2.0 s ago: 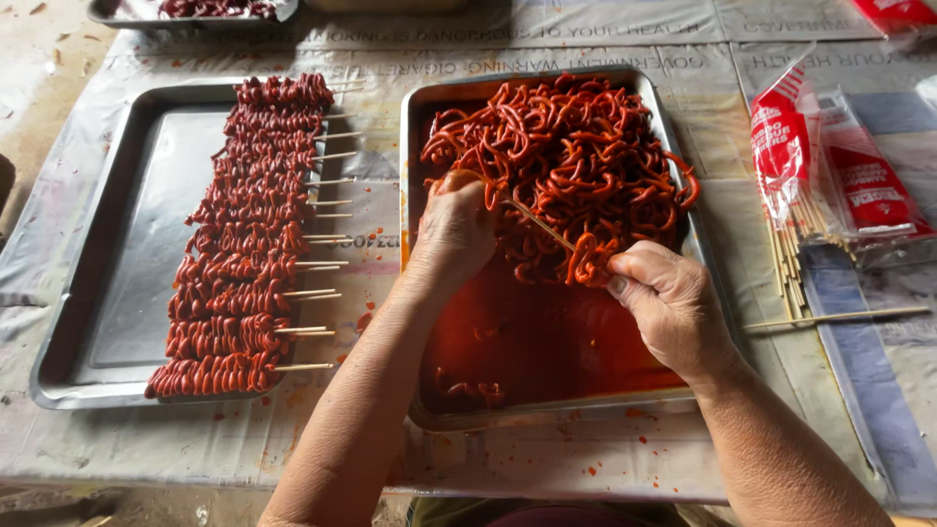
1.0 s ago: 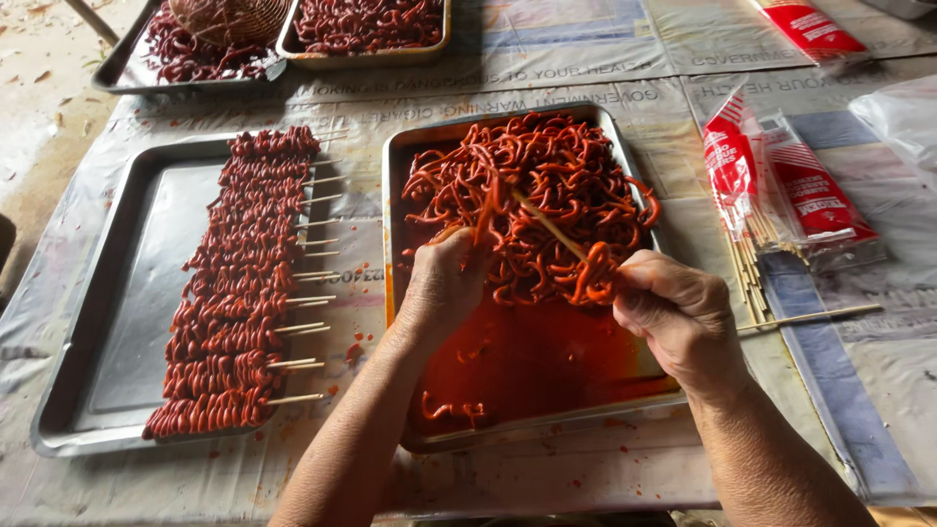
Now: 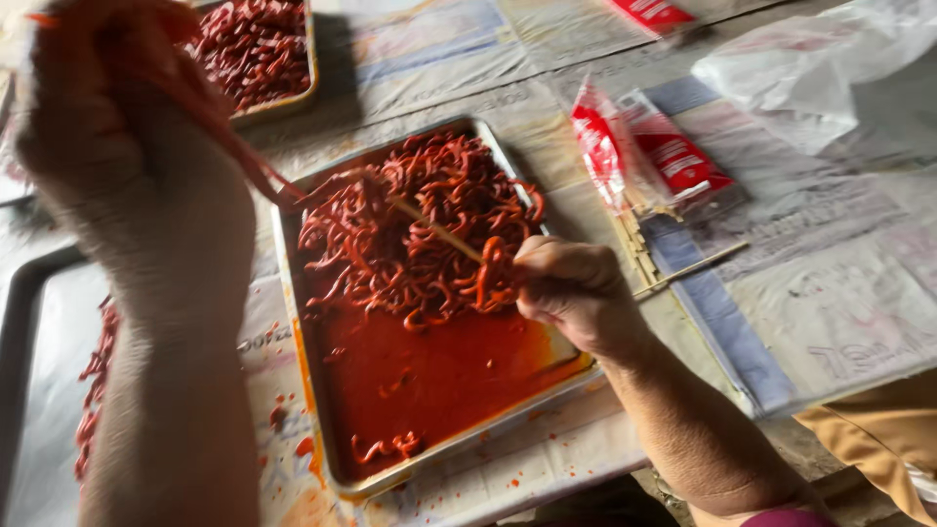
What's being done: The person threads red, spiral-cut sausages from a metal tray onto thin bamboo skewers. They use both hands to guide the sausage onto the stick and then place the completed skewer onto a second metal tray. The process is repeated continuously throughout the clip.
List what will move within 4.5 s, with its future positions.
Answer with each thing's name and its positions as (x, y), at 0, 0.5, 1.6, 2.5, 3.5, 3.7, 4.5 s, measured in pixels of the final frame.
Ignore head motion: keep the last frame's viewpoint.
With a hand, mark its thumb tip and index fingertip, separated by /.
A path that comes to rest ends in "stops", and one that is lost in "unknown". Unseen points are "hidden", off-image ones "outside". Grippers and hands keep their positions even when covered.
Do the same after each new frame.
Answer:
bamboo skewer with red sausage coils: (447, 237) (430, 209) (407, 296) (426, 287) (409, 289) (408, 288) (422, 277)
long red sausage strand: (249, 158) (280, 204) (338, 282) (365, 265) (358, 271) (355, 271) (366, 271)
left hand: (149, 66)/(182, 67) (209, 144)/(246, 138) (316, 284)/(327, 268) (365, 267)/(365, 257) (337, 274)/(335, 261) (333, 273)/(331, 263) (349, 287)/(358, 265)
right hand: (525, 296)/(519, 279) (522, 281)/(515, 263) (485, 309)/(472, 305) (488, 300)/(481, 292) (470, 308)/(466, 300) (469, 306)/(464, 301) (485, 298)/(476, 292)

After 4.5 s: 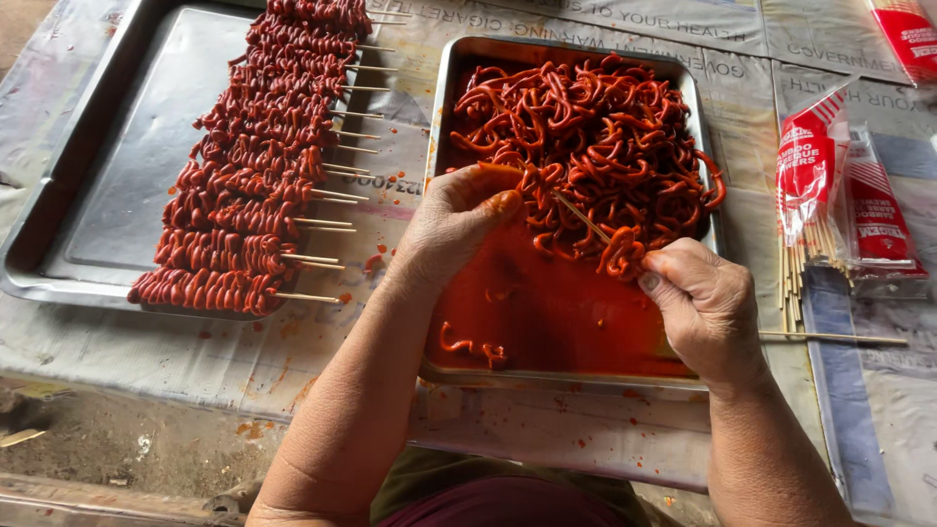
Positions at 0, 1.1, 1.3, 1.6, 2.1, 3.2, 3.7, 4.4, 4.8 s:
bamboo skewer with red sausage coils: (586, 221) (579, 225) (569, 234) (570, 232) (574, 237) (572, 239) (566, 242) (572, 237) (575, 240)
long red sausage strand: (533, 184) (523, 189) (525, 194) (527, 194) (527, 198) (521, 200) (529, 204) stops
left hand: (514, 193)/(521, 173) (502, 180)/(501, 186) (492, 180)/(506, 194) (489, 173)/(498, 168) (494, 175)/(499, 175) (492, 180)/(494, 167) (514, 195)/(512, 183) (489, 172)/(501, 169) (495, 179)/(500, 179)

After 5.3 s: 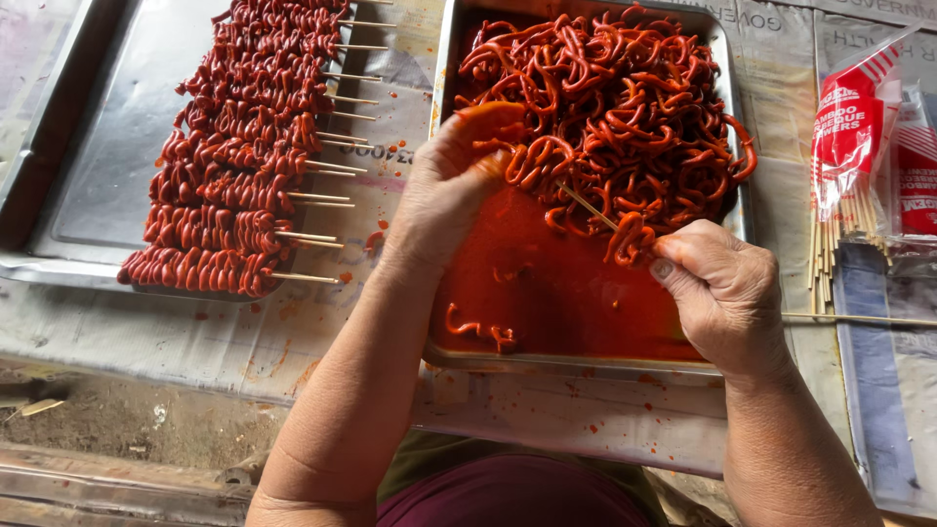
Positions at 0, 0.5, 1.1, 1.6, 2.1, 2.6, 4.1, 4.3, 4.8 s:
bamboo skewer with red sausage coils: (589, 206) (584, 215) (582, 215) (582, 213) (598, 186) (665, 163) (602, 209) (603, 207) (585, 216)
long red sausage strand: (537, 161) (532, 170) (538, 173) (533, 170) (553, 139) (606, 81) (563, 168) (562, 171) (550, 184)
left hand: (510, 158)/(515, 123) (497, 144)/(499, 135) (507, 146)/(503, 132) (506, 141)/(501, 129) (532, 129)/(542, 107) (543, 54)/(553, 74) (526, 146)/(536, 140) (519, 154)/(532, 174) (500, 148)/(507, 138)
right hand: (651, 262)/(655, 252) (648, 257)/(649, 251) (643, 258)/(644, 248) (646, 256)/(645, 244) (657, 245)/(653, 241) (704, 248)/(699, 244) (653, 267)/(659, 260) (654, 265)/(660, 258) (645, 270)/(649, 262)

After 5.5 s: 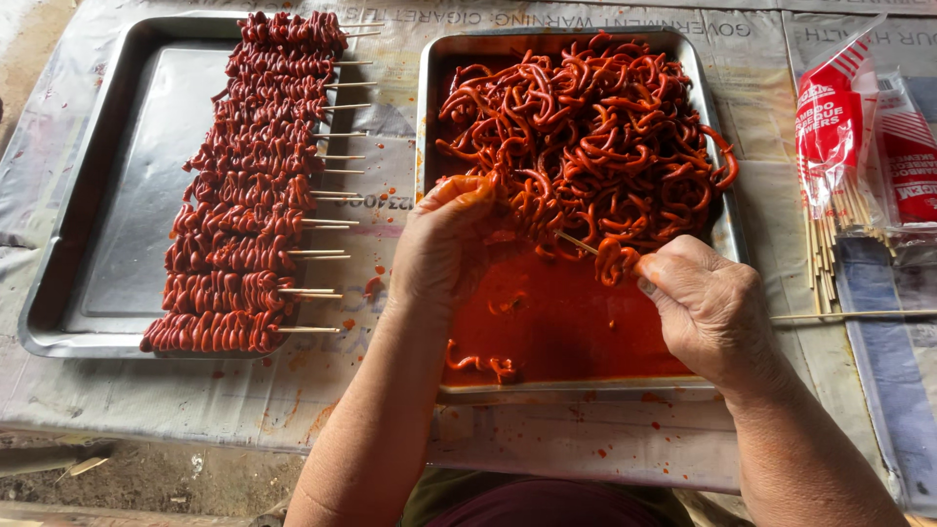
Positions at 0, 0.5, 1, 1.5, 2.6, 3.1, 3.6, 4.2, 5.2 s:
left hand: (481, 186)/(490, 183) (477, 192)/(489, 175) (471, 183)/(472, 169) (473, 177)/(479, 183) (466, 187)/(477, 180) (477, 190)/(484, 171) (478, 206)/(492, 190) (471, 187)/(473, 172) (473, 180)/(489, 201)

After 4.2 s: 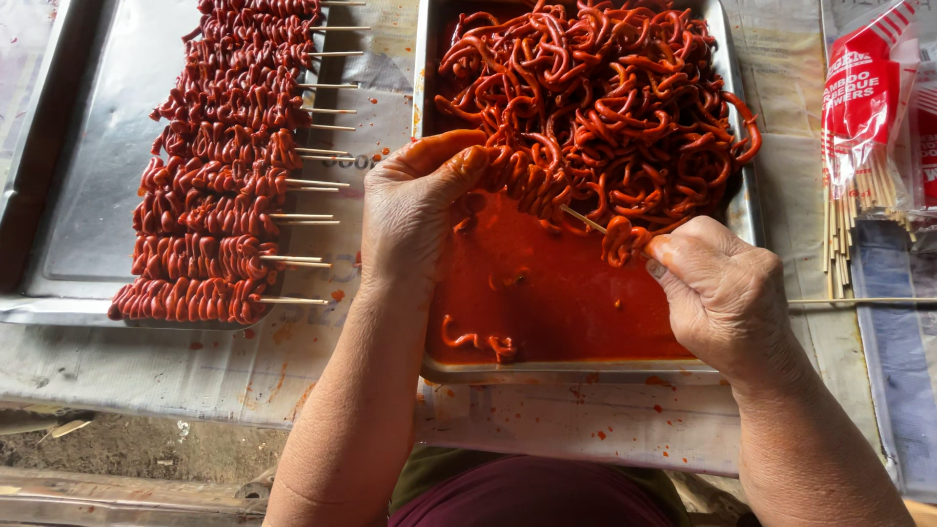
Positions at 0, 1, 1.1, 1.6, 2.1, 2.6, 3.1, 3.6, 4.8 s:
long red sausage strand: (527, 179) (537, 169) (534, 175) (531, 174) (531, 178) (528, 178) (524, 179) (524, 181) (541, 166)
left hand: (477, 154)/(479, 137) (479, 146)/(495, 170) (481, 154)/(499, 169) (472, 151)/(486, 146) (490, 163)/(502, 154) (499, 185)/(514, 146) (469, 149)/(476, 136) (482, 159)/(480, 144) (481, 160)/(496, 156)

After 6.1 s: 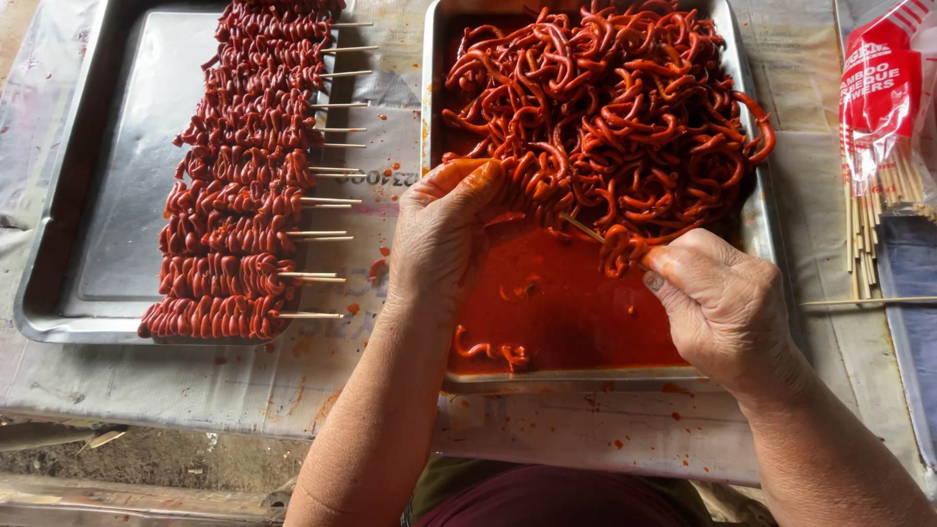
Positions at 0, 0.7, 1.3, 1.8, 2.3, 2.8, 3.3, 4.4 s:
bamboo skewer with red sausage coils: (577, 225) (591, 225) (582, 223) (561, 217) (543, 207) (548, 210) (606, 165) (753, 114)
long red sausage strand: (533, 187) (576, 211) (570, 210) (551, 209) (535, 204) (541, 209) (596, 157) (745, 100)
left hand: (485, 168)/(500, 159) (540, 188)/(559, 179) (574, 220)/(576, 191) (556, 217)/(561, 193) (570, 228)/(567, 194) (577, 235)/(574, 189) (518, 184)/(512, 142) (541, 217)/(552, 208)
right hand: (647, 268)/(648, 261) (638, 279)/(639, 272) (635, 268)/(633, 265) (626, 262)/(610, 254) (604, 249)/(593, 243) (616, 248)/(599, 228) (681, 202)/(673, 200) (798, 167)/(802, 169)

